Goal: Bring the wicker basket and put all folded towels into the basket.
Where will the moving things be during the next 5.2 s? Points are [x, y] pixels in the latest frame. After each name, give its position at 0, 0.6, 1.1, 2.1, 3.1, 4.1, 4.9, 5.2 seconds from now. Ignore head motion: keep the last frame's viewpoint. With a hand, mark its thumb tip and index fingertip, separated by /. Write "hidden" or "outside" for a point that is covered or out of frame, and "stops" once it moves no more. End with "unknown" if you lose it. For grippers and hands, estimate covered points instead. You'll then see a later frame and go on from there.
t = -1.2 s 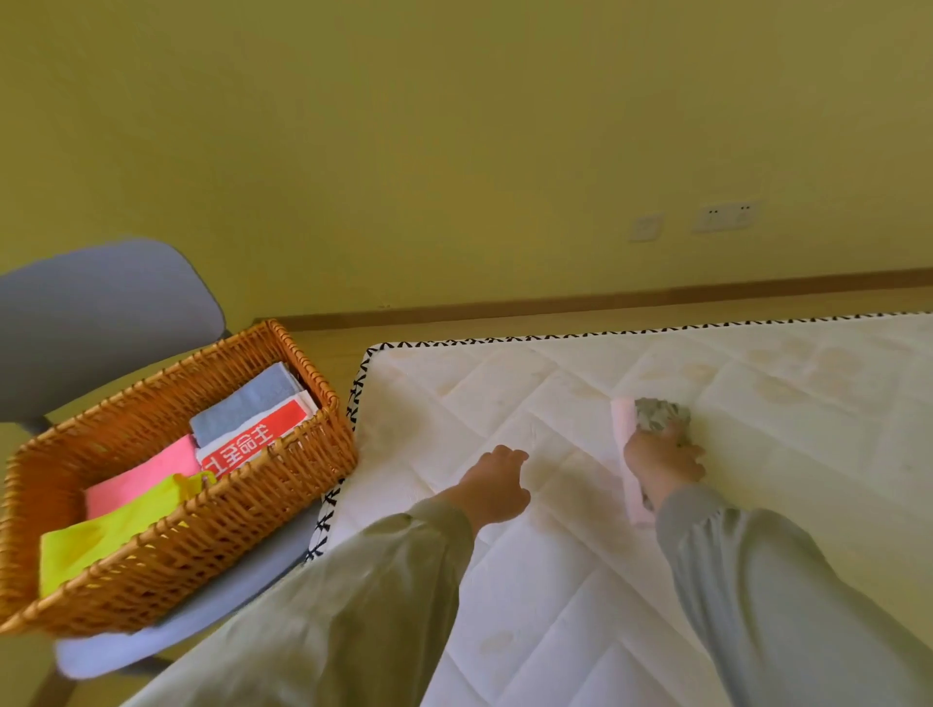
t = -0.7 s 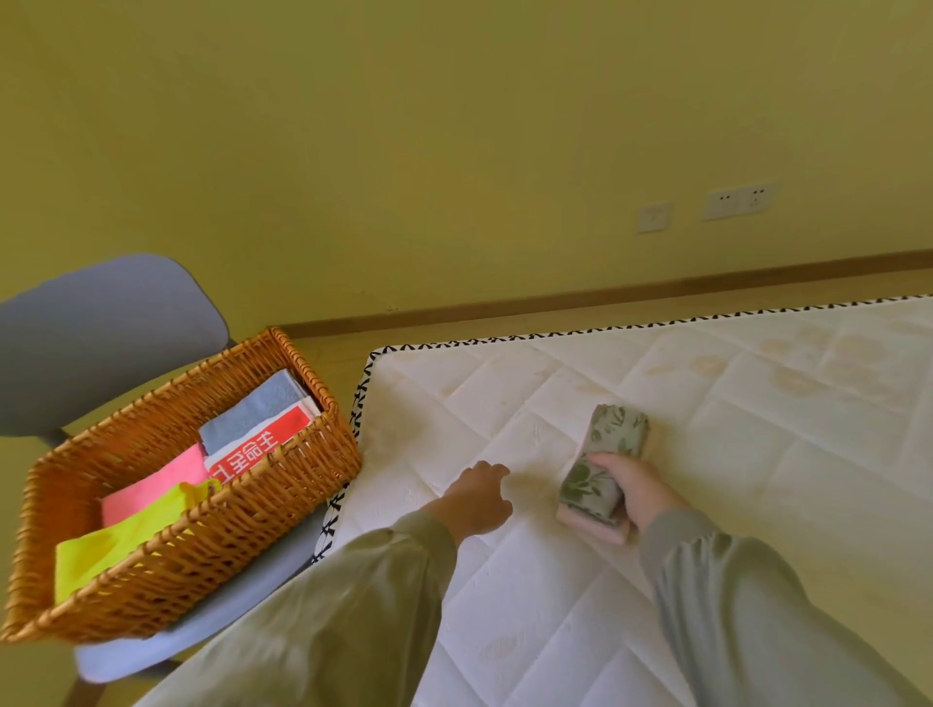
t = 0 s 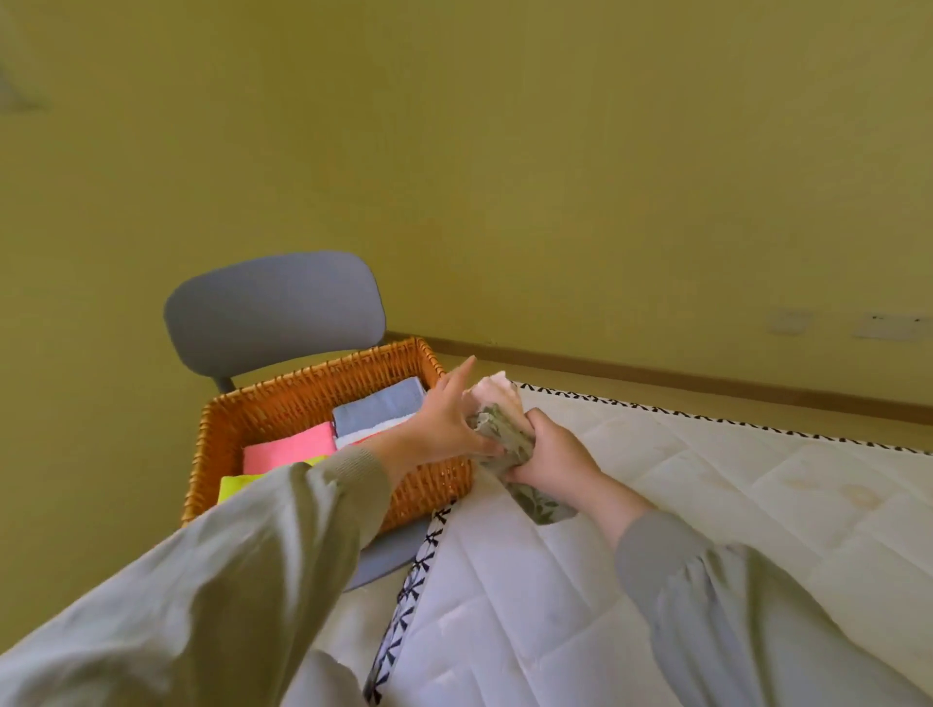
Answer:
folded green leaf-print and pink towel bundle: [510, 442] [339, 402] [304, 412] [361, 402] [392, 466] [379, 443] stops
wicker basket: [321, 437] [321, 437] [321, 437] [321, 437] [321, 437] [317, 455] [330, 479] [294, 456]
left hand: [503, 450]/[474, 358] [331, 421]/[335, 367] [305, 419]/[295, 352] [341, 417]/[328, 416] [369, 453]/[379, 452] [304, 504]/[308, 494] [271, 444]/[292, 424] [213, 418]/[218, 375]
right hand: [493, 471]/[514, 437] [366, 408]/[353, 382] [301, 418]/[324, 375] [407, 373]/[412, 367] [423, 427]/[418, 427] [397, 461]/[413, 479] [397, 486]/[420, 496] [386, 457]/[402, 455]

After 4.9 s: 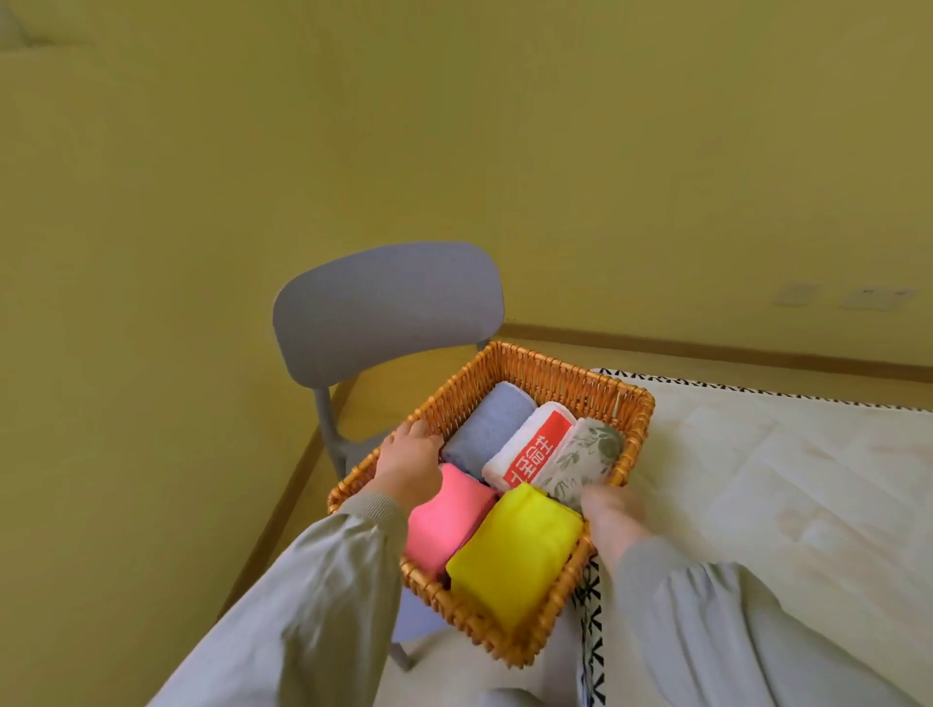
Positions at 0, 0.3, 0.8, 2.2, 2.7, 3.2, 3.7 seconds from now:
wicker basket: [500, 493] [518, 493] [364, 455] outside hidden hidden hidden
left hand: [431, 463]/[438, 437] [405, 446]/[380, 394] [124, 485]/[111, 487] unknown
right hand: [577, 494]/[592, 500] [626, 477]/[626, 471] [471, 350]/[455, 338] unknown

